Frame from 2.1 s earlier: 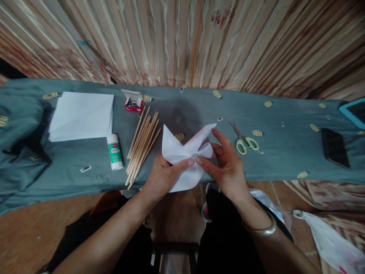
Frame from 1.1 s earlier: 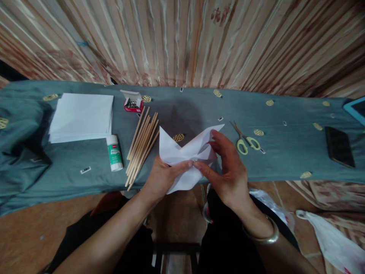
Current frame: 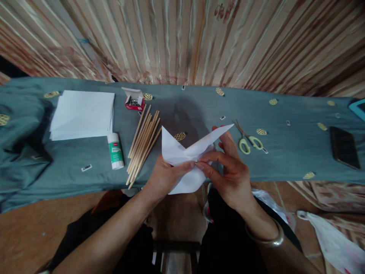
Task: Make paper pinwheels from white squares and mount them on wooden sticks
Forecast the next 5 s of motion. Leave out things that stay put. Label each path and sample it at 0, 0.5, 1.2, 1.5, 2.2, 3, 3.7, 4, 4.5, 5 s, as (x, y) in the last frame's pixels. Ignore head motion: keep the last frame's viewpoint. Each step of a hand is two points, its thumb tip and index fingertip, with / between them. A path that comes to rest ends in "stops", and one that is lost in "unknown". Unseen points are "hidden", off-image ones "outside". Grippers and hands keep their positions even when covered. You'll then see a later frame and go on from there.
left hand: (199, 163)/(194, 154) (198, 163)/(194, 154) (198, 165)/(194, 160) (197, 163)/(193, 158) (197, 164)/(194, 159) (197, 163)/(193, 160) (195, 165)/(190, 163) stops
right hand: (199, 164)/(198, 164) (200, 163)/(199, 164) (199, 162)/(199, 164) (198, 161)/(199, 163) (197, 162)/(201, 150) (197, 163)/(198, 161) (195, 166)/(201, 168) (194, 166)/(202, 170) (193, 166)/(199, 168) (194, 166)/(198, 163)

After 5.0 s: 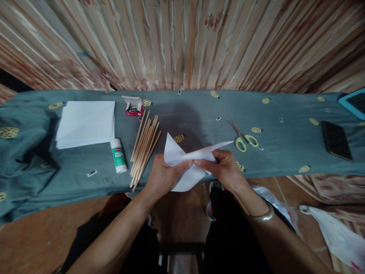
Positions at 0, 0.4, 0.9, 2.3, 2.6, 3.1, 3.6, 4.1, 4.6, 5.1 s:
white paper pinwheel: (189, 159) (189, 159) (193, 158) (192, 175) (193, 176) (200, 188) (199, 189) (194, 174) (193, 170) (189, 176)
left hand: (193, 163)/(187, 163) (193, 163)/(188, 159) (161, 142)/(167, 139) (184, 154)/(180, 152) (189, 163)/(188, 161) (198, 170)/(198, 168) (197, 171)/(197, 169) (192, 174)/(183, 184) (196, 176)/(184, 183) (187, 182)/(177, 191)
right hand: (193, 166)/(197, 163) (193, 165)/(194, 161) (198, 162)/(204, 165) (201, 174)/(198, 174) (208, 174)/(200, 174) (219, 185)/(208, 177) (211, 184)/(206, 177) (201, 171)/(201, 172) (196, 169)/(198, 171) (194, 176)/(196, 175)

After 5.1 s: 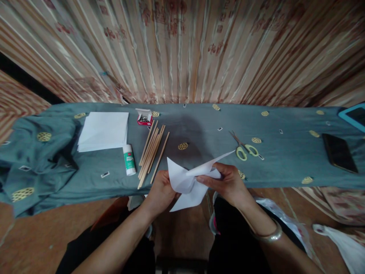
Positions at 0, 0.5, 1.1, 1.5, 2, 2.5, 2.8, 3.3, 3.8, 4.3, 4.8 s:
white paper pinwheel: (192, 179) (193, 184) (206, 207) (214, 220) (210, 214) (213, 221) (199, 200) (195, 187) (195, 187) (194, 185) (193, 184)
wooden stick: hidden hidden (166, 200) (166, 205) (166, 206) (164, 206) (166, 203) (173, 191) (174, 190) (173, 190) hidden
left hand: (190, 183)/(181, 191) (198, 185)/(195, 185) (194, 194)/(201, 193) (193, 197)/(201, 201) (197, 199)/(202, 202) (194, 201)/(204, 202) (194, 193)/(200, 192) (198, 189)/(194, 187) (197, 189)/(196, 185) (195, 187)/(194, 187) (193, 187)/(190, 187)
right hand: (197, 179)/(199, 179) (200, 183)/(200, 178) (210, 200)/(202, 190) (215, 210)/(204, 198) (216, 206)/(205, 202) (215, 207)/(205, 203) (207, 192)/(199, 191) (199, 185)/(198, 181) (199, 182)/(199, 181) (198, 182)/(197, 181) (196, 183)/(196, 181)

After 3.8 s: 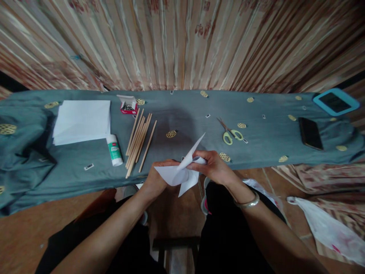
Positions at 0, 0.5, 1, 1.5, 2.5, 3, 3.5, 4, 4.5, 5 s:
white paper pinwheel: (182, 171) (181, 170) (180, 169) (179, 167) (176, 165) (183, 155) (182, 153) (186, 149) (184, 135) (176, 123)
wooden stick: (161, 176) (160, 175) hidden hidden hidden (160, 166) (160, 166) (167, 162) (169, 153) (164, 156)
left hand: (184, 173)/(183, 170) (182, 171)/(182, 171) (180, 171)/(178, 171) (179, 169)/(179, 167) (173, 167)/(173, 166) (174, 166)/(175, 169) (173, 165)/(174, 171) (169, 164)/(172, 163) (169, 159)/(170, 158) (169, 156)/(170, 151)
right hand: (186, 166)/(186, 166) (185, 167)/(184, 166) (183, 167)/(183, 166) (182, 165)/(182, 163) (177, 163)/(178, 162) (186, 154)/(186, 153) (186, 153)/(186, 153) (190, 149)/(189, 147) (202, 137)/(196, 132) (196, 139)/(193, 142)

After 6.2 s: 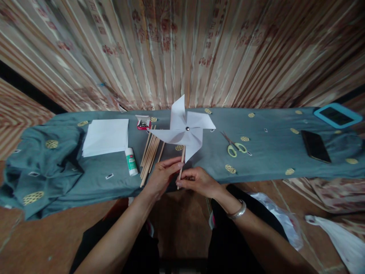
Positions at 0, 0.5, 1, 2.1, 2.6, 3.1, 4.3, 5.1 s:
white paper pinwheel: (186, 129) (189, 129) (195, 132) (197, 134) (194, 133) stops
left hand: (185, 164)/(184, 159) (185, 169)/(184, 164) (189, 170)/(187, 166) stops
right hand: (176, 184)/(178, 188) (199, 159)/(199, 157) (203, 152)/(203, 149) (212, 150)/(215, 149) (208, 168)/(206, 171) (236, 141)/(233, 134) (216, 160)/(212, 161) (195, 164)/(196, 156)

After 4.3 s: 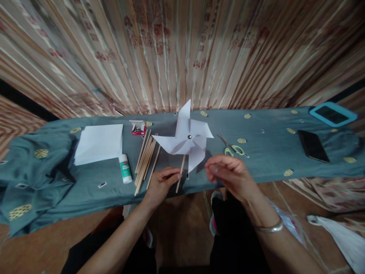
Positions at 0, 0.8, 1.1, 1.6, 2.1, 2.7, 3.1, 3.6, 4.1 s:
white paper pinwheel: (189, 137) (189, 138) (187, 137) (193, 139) (188, 137) (196, 143) (190, 138) (184, 125) (202, 107)
wooden stick: (182, 166) (182, 167) (181, 167) (185, 169) (182, 167) (186, 172) (183, 167) (184, 158) (198, 139)
left hand: (183, 175)/(183, 172) (184, 176)/(184, 172) (182, 176)/(182, 172) (186, 178)/(187, 175) (183, 175)/(183, 173) (187, 181)/(188, 178) (183, 177)/(185, 175) (187, 168)/(186, 163) (190, 165)/(185, 154)
right hand: (209, 167)/(207, 168) (189, 171)/(191, 162) (209, 157)/(209, 161) (206, 154)/(208, 147) (178, 186)/(177, 183) (215, 148)/(216, 144) (177, 187)/(175, 187) (181, 179)/(182, 177) (192, 158)/(193, 158)

